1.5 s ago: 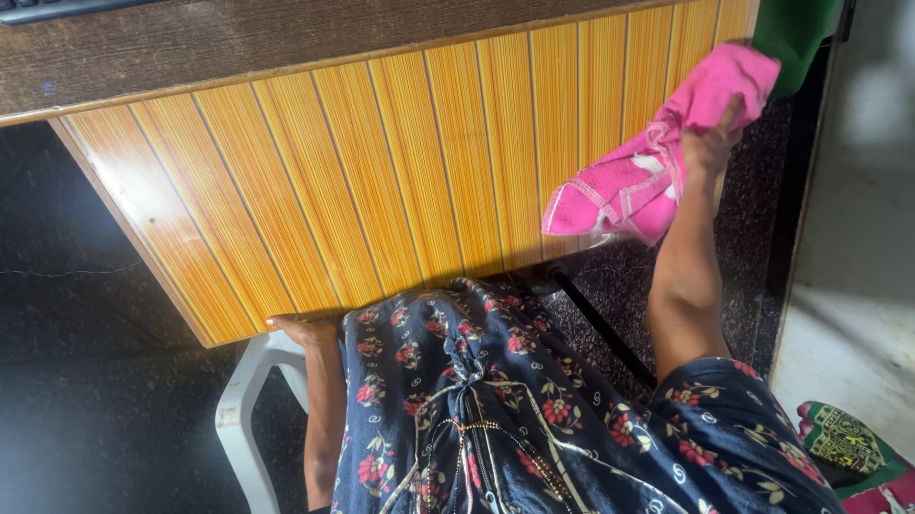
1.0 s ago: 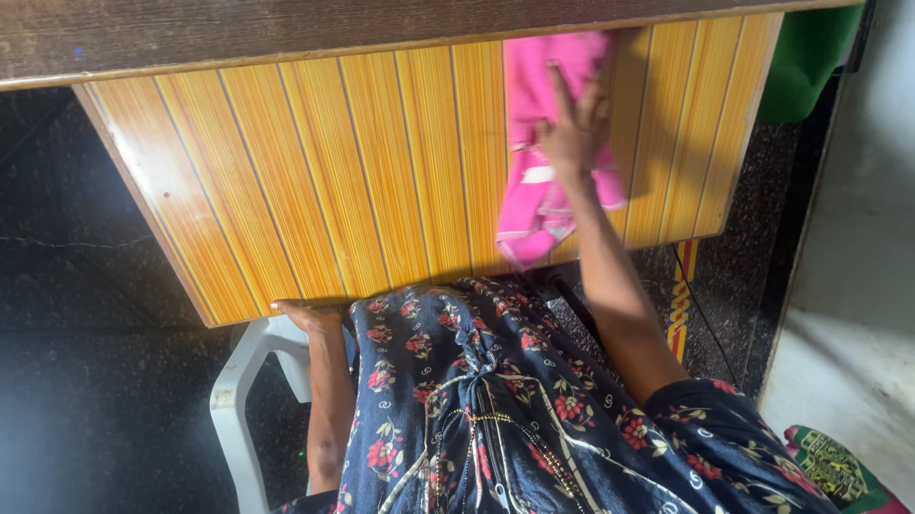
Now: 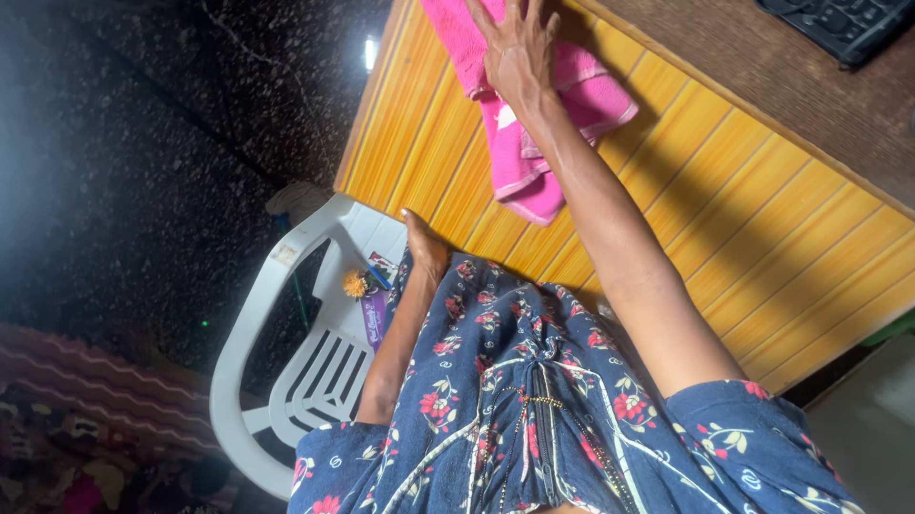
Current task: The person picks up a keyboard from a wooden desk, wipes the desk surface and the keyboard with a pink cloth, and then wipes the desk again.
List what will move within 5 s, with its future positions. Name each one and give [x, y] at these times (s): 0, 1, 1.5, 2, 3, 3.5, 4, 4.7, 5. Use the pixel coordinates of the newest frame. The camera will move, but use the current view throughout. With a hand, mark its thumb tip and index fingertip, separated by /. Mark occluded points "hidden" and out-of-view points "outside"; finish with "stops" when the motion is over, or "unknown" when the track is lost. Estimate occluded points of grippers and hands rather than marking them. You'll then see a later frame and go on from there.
pink cloth: [526, 86] [468, 196] [496, 150] [501, 85] [539, 67] [532, 52] [513, 38] [519, 19] [550, 63]
left hand: [402, 211]/[418, 202] [380, 225]/[423, 196] [385, 217]/[426, 195] [390, 226]/[430, 217] [469, 112]/[437, 76] [471, 109]/[439, 71] [472, 109]/[440, 71] [462, 114]/[435, 71] [466, 107]/[434, 66]
right hand: [497, 45]/outside [441, 203]/[404, 197] [474, 149]/[446, 125] [487, 60]/[445, 15] [523, 26]/outside [516, 8]/outside [499, 22]/outside outside [515, 21]/outside

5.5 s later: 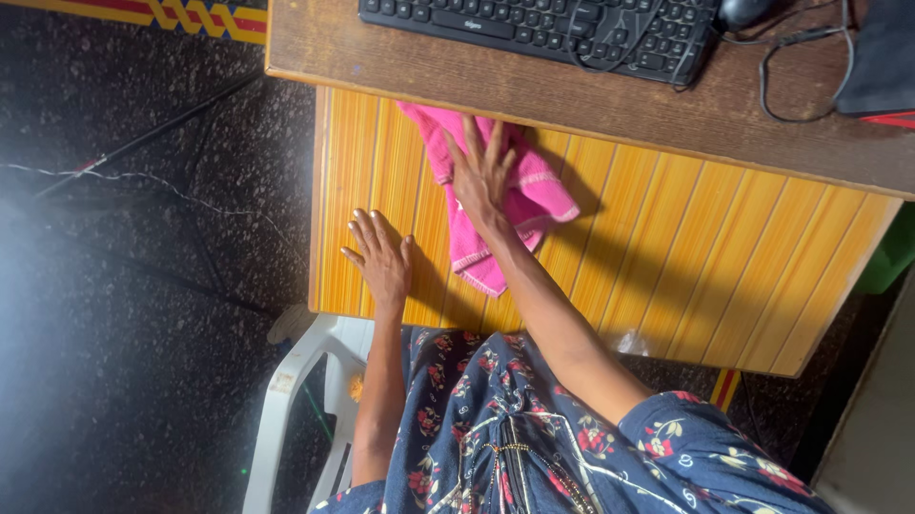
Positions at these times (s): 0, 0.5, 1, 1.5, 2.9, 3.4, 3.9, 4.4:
pink cloth: [493, 186] [546, 202] [620, 215] [649, 216] [815, 258] [795, 316] [768, 350] [723, 353]
left hand: [408, 236]/[372, 212] [419, 228]/[390, 206] [537, 209]/[511, 161] [537, 209]/[517, 151] [533, 217]/[524, 159] [529, 220]/[515, 163] [529, 225]/[514, 169] [523, 229]/[509, 175]
right hand: [461, 162]/[448, 134] [517, 178]/[512, 149] [600, 192]/[595, 159] [638, 194]/[626, 160] [851, 222]/[879, 198] [812, 309]/[843, 292] [795, 334]/[829, 342] [738, 345]/[763, 347]

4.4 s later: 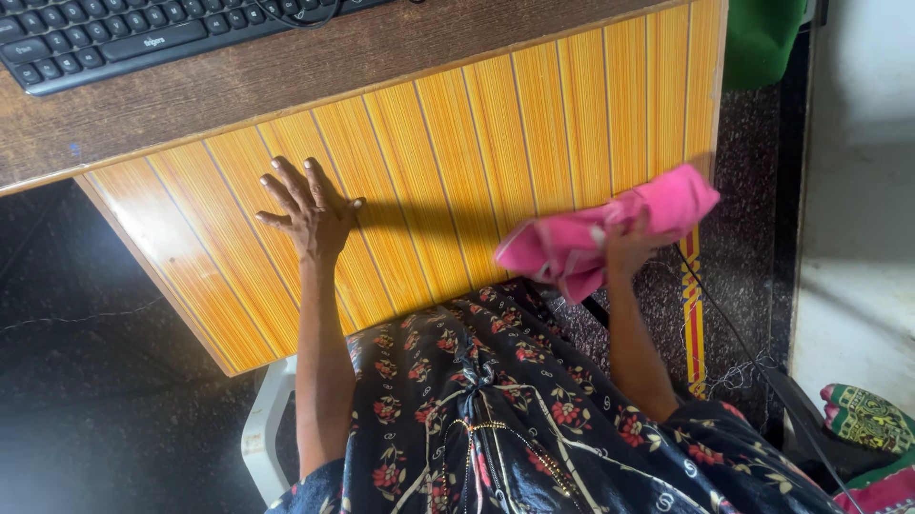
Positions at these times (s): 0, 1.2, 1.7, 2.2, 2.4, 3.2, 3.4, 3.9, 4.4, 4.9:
pink cloth: [608, 231] [567, 162] [616, 166] [584, 154] [559, 141] [325, 202] [288, 204] [270, 249] [351, 292] [468, 233]
left hand: [364, 203]/[308, 164] [343, 206]/[308, 169] [340, 241]/[308, 216] [310, 265]/[275, 245] [285, 282]/[245, 270] [250, 326]/[216, 340] [262, 332]/[236, 343] [238, 347]/[233, 341] [227, 361]/[230, 345] [257, 329]/[240, 342]
right hand: [616, 220]/[641, 210] [552, 142]/[567, 120] [609, 146]/[644, 115] [565, 108]/[583, 63] [534, 78]/[549, 34] [261, 205]/[221, 177] [228, 217]/[175, 195] [235, 280]/[192, 285] [318, 342]/[294, 342] [440, 237]/[405, 227]

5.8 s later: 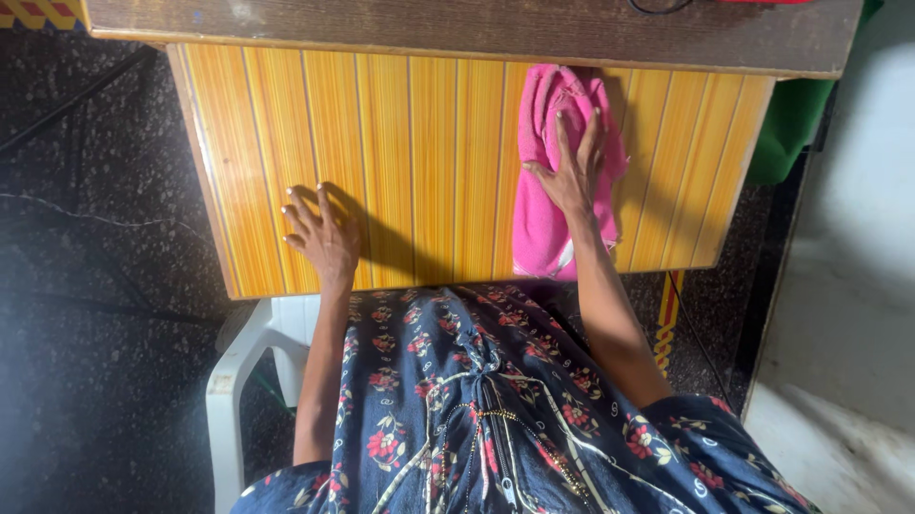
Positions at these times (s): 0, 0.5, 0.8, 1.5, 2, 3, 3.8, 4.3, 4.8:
pink cloth: [566, 171] [464, 181] [485, 151] [651, 161] [704, 172] [639, 259] [655, 205] [694, 207] [660, 267]
left hand: [347, 213]/[315, 186] [369, 211]/[327, 173] [366, 209]/[325, 168] [358, 207]/[318, 161] stops
right hand: [521, 165]/[561, 111] [414, 200]/[390, 173] [432, 162]/[412, 133] [665, 99]/[698, 64] [738, 108]/[787, 87] [644, 242]/[677, 226] [665, 161]/[712, 146] [730, 160]/[783, 142] [699, 235]/[751, 242]

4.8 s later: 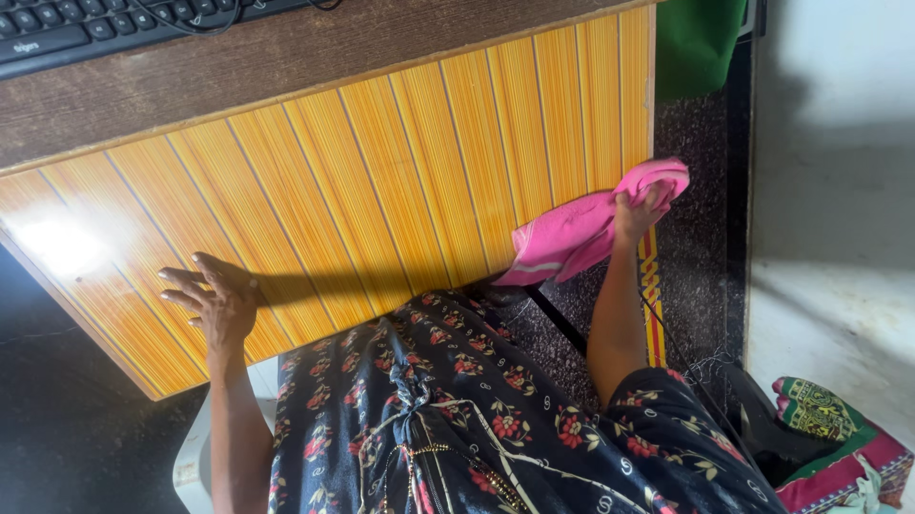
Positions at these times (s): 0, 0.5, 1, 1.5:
pink cloth: [593, 226] [547, 244] [507, 221] [565, 156]
right hand: [620, 181]/[675, 171] [545, 227]/[575, 200] [480, 219]/[485, 186] [557, 108]/[588, 73]

